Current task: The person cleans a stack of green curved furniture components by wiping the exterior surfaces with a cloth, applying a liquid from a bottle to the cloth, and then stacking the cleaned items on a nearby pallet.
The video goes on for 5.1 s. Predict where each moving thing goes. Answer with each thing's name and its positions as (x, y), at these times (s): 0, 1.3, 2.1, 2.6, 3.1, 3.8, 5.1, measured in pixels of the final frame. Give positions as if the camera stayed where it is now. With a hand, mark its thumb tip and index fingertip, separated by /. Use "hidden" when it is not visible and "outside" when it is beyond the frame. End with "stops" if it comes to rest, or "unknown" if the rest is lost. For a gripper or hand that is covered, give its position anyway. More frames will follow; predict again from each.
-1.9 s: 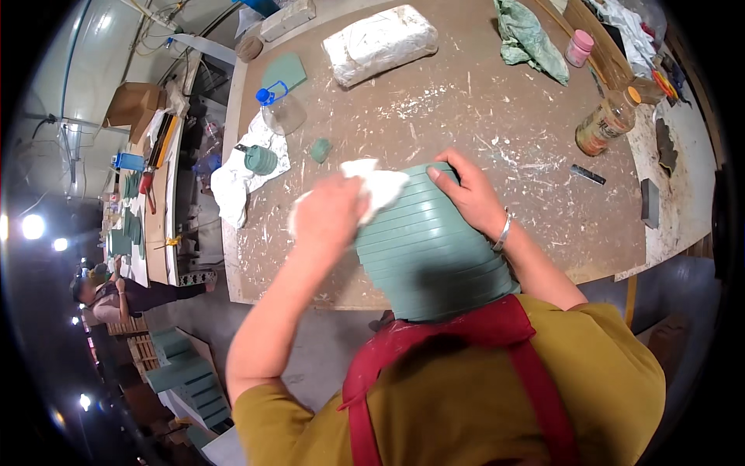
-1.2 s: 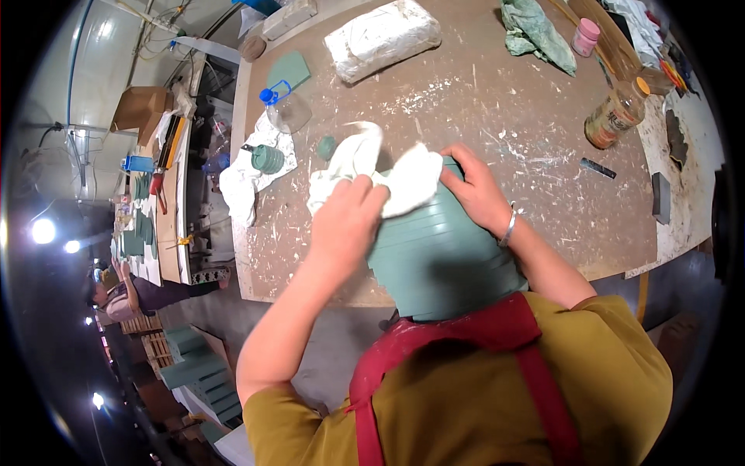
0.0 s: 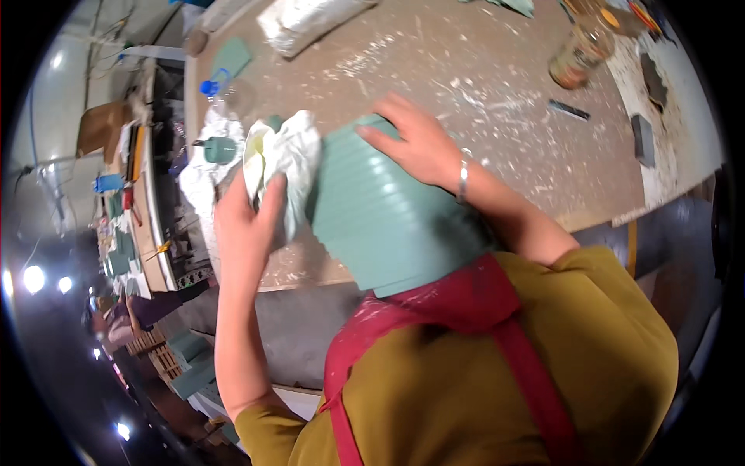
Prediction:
white wiping cloth: (285, 163) (298, 148) (260, 133) (344, 84) (355, 82) (347, 92) (344, 94)
stack of green curved panels: (390, 210) (387, 210) (379, 207) (374, 212) (387, 206) stops
plastic bottle with orange cap: (581, 52) (581, 52) (581, 52) (581, 52) (581, 52) (536, 13) (382, 46)
left hand: (279, 178)/(273, 163) (299, 187)/(297, 166) (231, 114)/(242, 109) (336, 112)/(312, 77) (343, 106)/(332, 75) (320, 87)/(317, 82) (316, 76)/(325, 70)
right hand: (365, 135)/(375, 120) (362, 140)/(374, 125) (364, 141)/(376, 127) (365, 146)/(372, 127) (418, 126)/(429, 93) (523, 37)/(546, 11) (434, 26)/(405, 19)

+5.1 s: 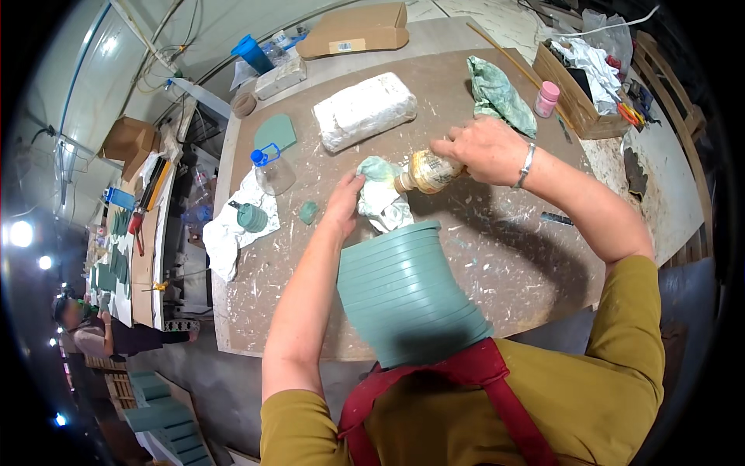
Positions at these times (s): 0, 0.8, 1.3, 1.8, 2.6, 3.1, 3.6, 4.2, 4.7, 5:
white wiping cloth: (382, 196) (378, 182) (311, 186) (318, 249) (323, 231) (318, 288) (331, 247) (312, 271) (335, 251) (335, 248)
plastic bottle with orange cap: (431, 170) (498, 149) stops
left hand: (363, 176)/(370, 171) (350, 168)/(354, 160) (323, 207)/(321, 192) (324, 263)/(326, 254) (358, 254)/(357, 250) (322, 256)/(318, 252) (348, 269)/(345, 263) (312, 261)/(305, 252) (344, 268)/(342, 262) (345, 275)/(347, 269)
right hand: (467, 156)/(448, 148) (500, 180)/(517, 158) (395, 246)/(401, 229) (392, 238)/(397, 230) (383, 229)/(391, 231) stops

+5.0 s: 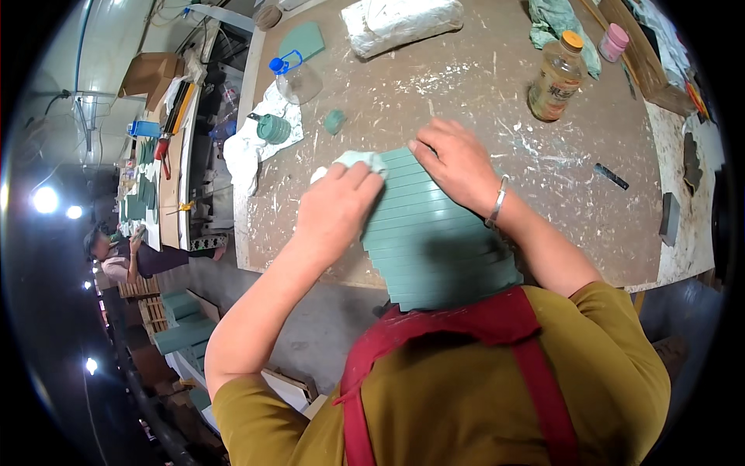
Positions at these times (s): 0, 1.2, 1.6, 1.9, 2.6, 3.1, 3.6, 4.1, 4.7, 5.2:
white wiping cloth: (355, 164) (357, 254) (346, 224) (364, 222) (351, 229) (348, 249) (390, 274) (345, 249) (264, 161) (406, 114)
left hand: (365, 196)/(368, 189) (365, 262)/(364, 252) (384, 267)/(391, 248) (374, 254)/(375, 240) (380, 262)/(385, 248) (348, 266)/(349, 251) (389, 306)/(403, 292) (344, 288)/(353, 268) (240, 179)/(233, 164) (387, 109)/(399, 99)
right hand: (416, 148)/(422, 147) (415, 148)/(419, 145) (404, 163)/(415, 148) (402, 221)/(410, 152) (407, 207)/(408, 153) (408, 208)/(410, 157) (406, 206)/(408, 154) (409, 208)/(412, 154) (412, 204)/(416, 152) (509, 159)/(521, 130)

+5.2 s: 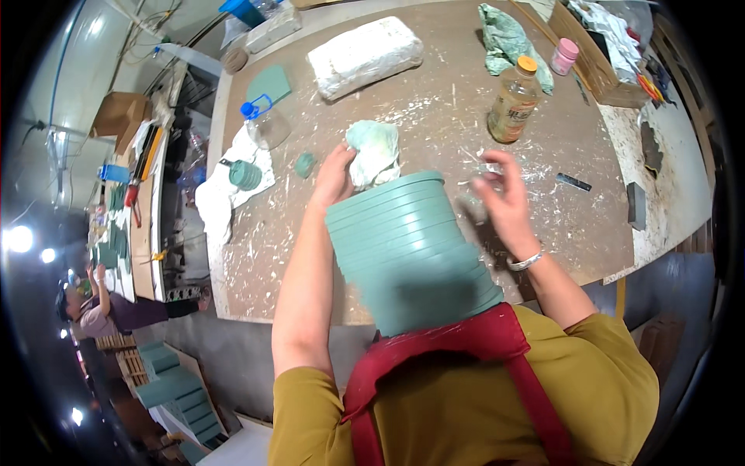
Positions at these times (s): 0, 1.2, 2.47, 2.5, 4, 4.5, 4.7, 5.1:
white wiping cloth: (372, 153) (364, 148) (368, 144) (367, 144) (311, 254) (322, 264) (303, 272) (346, 291)
plastic bottle with orange cap: (513, 103) (387, 122) (503, 102) (504, 100) (496, 104) stops
left hand: (355, 149)/(365, 139) (336, 143)/(352, 133) (335, 143)/(357, 137) (338, 142)/(359, 136) (327, 292)/(342, 274) (358, 293)/(367, 276) (299, 281)/(295, 262) (346, 295)/(340, 278)
right hand: (475, 183)/(483, 155) (427, 104)/(404, 94) (498, 133)/(517, 105) (502, 138)/(521, 111) (385, 240)/(383, 189) (385, 240)/(382, 190) (384, 236)/(381, 184) (384, 239)/(379, 190)

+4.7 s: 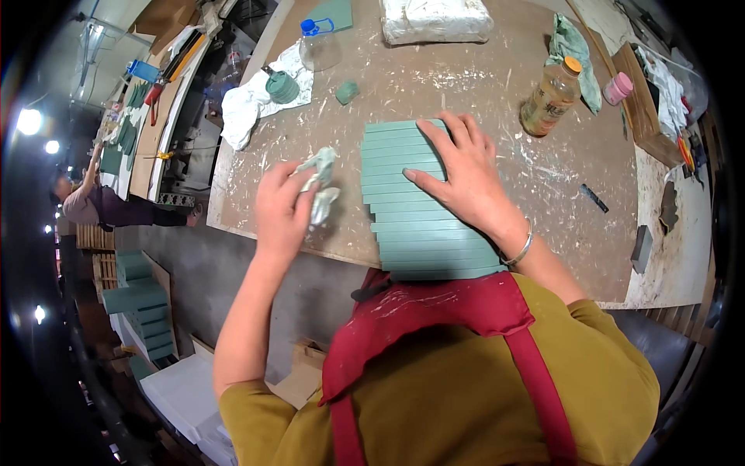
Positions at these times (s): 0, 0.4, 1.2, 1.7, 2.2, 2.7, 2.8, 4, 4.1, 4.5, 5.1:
white wiping cloth: (320, 184) (357, 215) (364, 186) (342, 229) (357, 182) (376, 197) (376, 193) (367, 190) (373, 176) (369, 207) (361, 223)
stack of green curved panels: (428, 200) (427, 204) (426, 213) (419, 215) (420, 215) (417, 217) (418, 218) (414, 210) stops
left hand: (312, 192)/(316, 171) (356, 220)/(356, 200) (370, 211)/(382, 197) (330, 200)/(328, 189) (398, 208)/(407, 192) (373, 210)/(381, 195) (376, 211)/(387, 199) (363, 200)/(380, 186) (379, 209)/(401, 195) (369, 247)/(390, 228) (376, 263)/(397, 244)
right hand: (415, 170)/(428, 121) (414, 173)/(423, 127) (411, 177)/(421, 128) (411, 175)/(421, 126) (412, 176)/(421, 129) (418, 170)/(424, 132) (416, 170)/(422, 132) (413, 163)/(418, 126) (412, 167)/(417, 129) (414, 171)/(419, 132) (405, 189)/(421, 134)

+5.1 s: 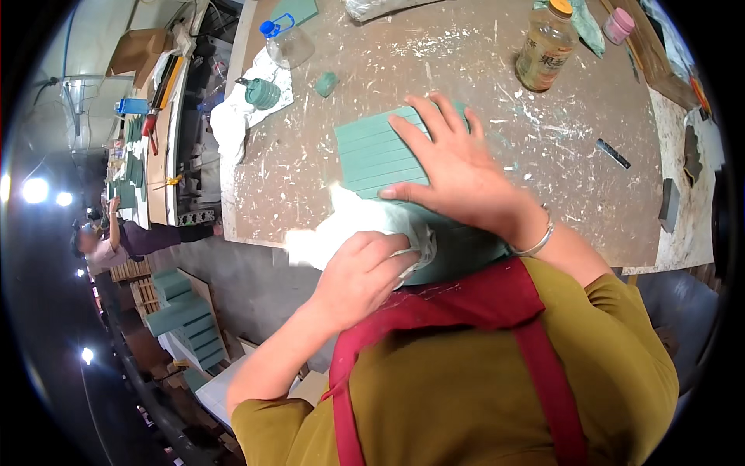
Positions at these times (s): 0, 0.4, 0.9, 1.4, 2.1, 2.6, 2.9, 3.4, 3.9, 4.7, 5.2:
white wiping cloth: (355, 227) (353, 230) (342, 245) (353, 237) (368, 225) (370, 235) (356, 244) (353, 227) (353, 230) (368, 289) (353, 274)
left hand: (378, 264)/(394, 244) (348, 263)/(366, 246) (336, 273)/(351, 253) (401, 270)/(420, 252) (389, 277)/(407, 266) (377, 287)/(401, 269) (355, 257)/(357, 239) (373, 276)/(393, 260) (359, 280)/(377, 267) (404, 262)/(376, 221) (359, 260)/(347, 227)

